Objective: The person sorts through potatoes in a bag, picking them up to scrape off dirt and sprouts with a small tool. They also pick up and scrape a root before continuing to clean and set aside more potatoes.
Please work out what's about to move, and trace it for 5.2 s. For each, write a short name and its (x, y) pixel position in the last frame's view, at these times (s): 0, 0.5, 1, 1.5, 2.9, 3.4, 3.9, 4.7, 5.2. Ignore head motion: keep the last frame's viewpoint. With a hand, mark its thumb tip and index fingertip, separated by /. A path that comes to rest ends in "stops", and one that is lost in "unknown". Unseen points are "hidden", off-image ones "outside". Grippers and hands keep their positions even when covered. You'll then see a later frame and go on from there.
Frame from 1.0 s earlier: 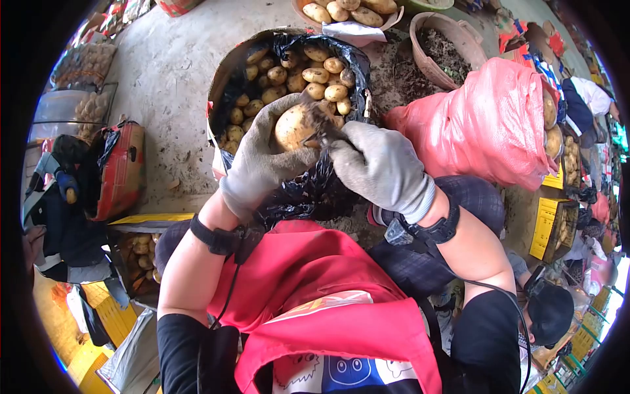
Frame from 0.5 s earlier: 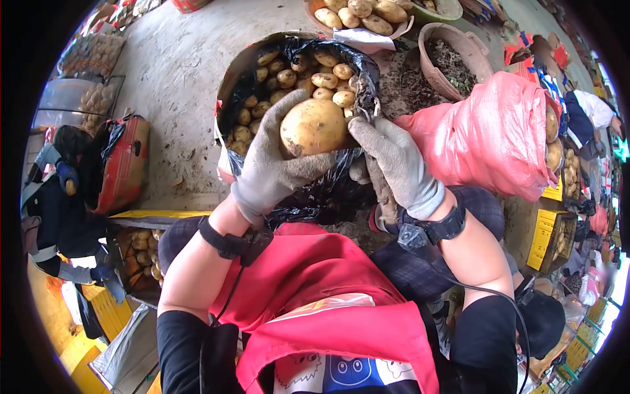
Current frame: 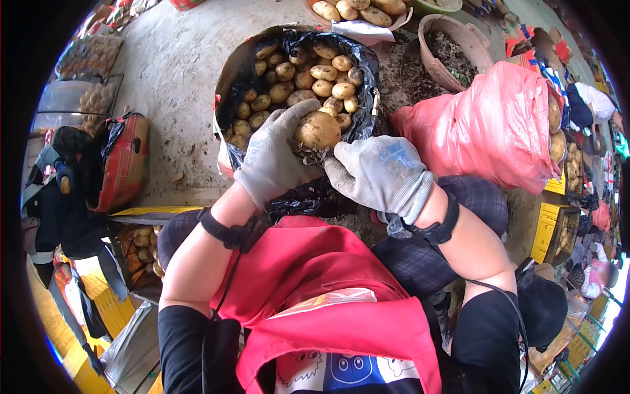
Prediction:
dirt-caked scraping knife with wooden handle: (337, 161) (412, 125) (429, 124) (438, 86) (452, 118) (456, 85) (446, 88) (385, 132) (369, 136)
large round yellow potato: (317, 133) (128, 178) hidden hidden hidden hidden hidden hidden hidden
small yellow potato: hidden (334, 122) (334, 122) (335, 100) hidden hidden hidden hidden hidden
oval yellow potato: hidden (316, 133) (316, 133) (316, 133) (316, 133) (324, 122) (332, 109) (321, 138) (317, 131)
left hand: (324, 159)/(315, 102) (140, 198)/(132, 167) (135, 204)/(137, 188) (320, 119)/(337, 107) (159, 170)/(162, 161) (334, 138)/(337, 139) (327, 125)/(334, 106) (311, 152)/(322, 112) (332, 157)/(315, 99)
right hand: (332, 161)/(351, 164) (427, 65)/(386, 74) (443, 66)/(401, 67) (454, 49)/(416, 55) (469, 63)/(421, 61) (470, 57)/(427, 56) (457, 52)/(413, 56) (352, 138)/(346, 102) (342, 103)/(336, 107)

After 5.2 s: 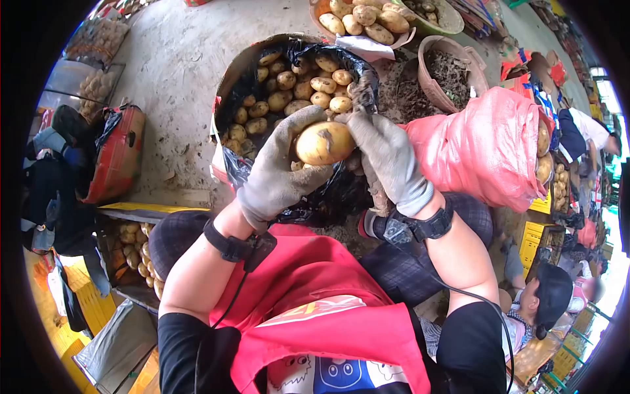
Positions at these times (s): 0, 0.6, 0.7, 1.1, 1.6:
dirt-caked scraping knife with wooden handle: (370, 153) (377, 141) (362, 138) (341, 143) (335, 148)
oval yellow potato: (324, 144) (305, 199) (295, 198) (287, 225) (318, 197)
left hand: (333, 170)/(322, 113) (339, 164)/(321, 116) (317, 144)/(313, 116) (306, 127)/(309, 115) (293, 123)/(313, 109)
right hand: (349, 120)/(341, 122) (364, 121)/(359, 122) (358, 129)/(361, 136) (336, 135)/(350, 144) (334, 144)/(348, 152)

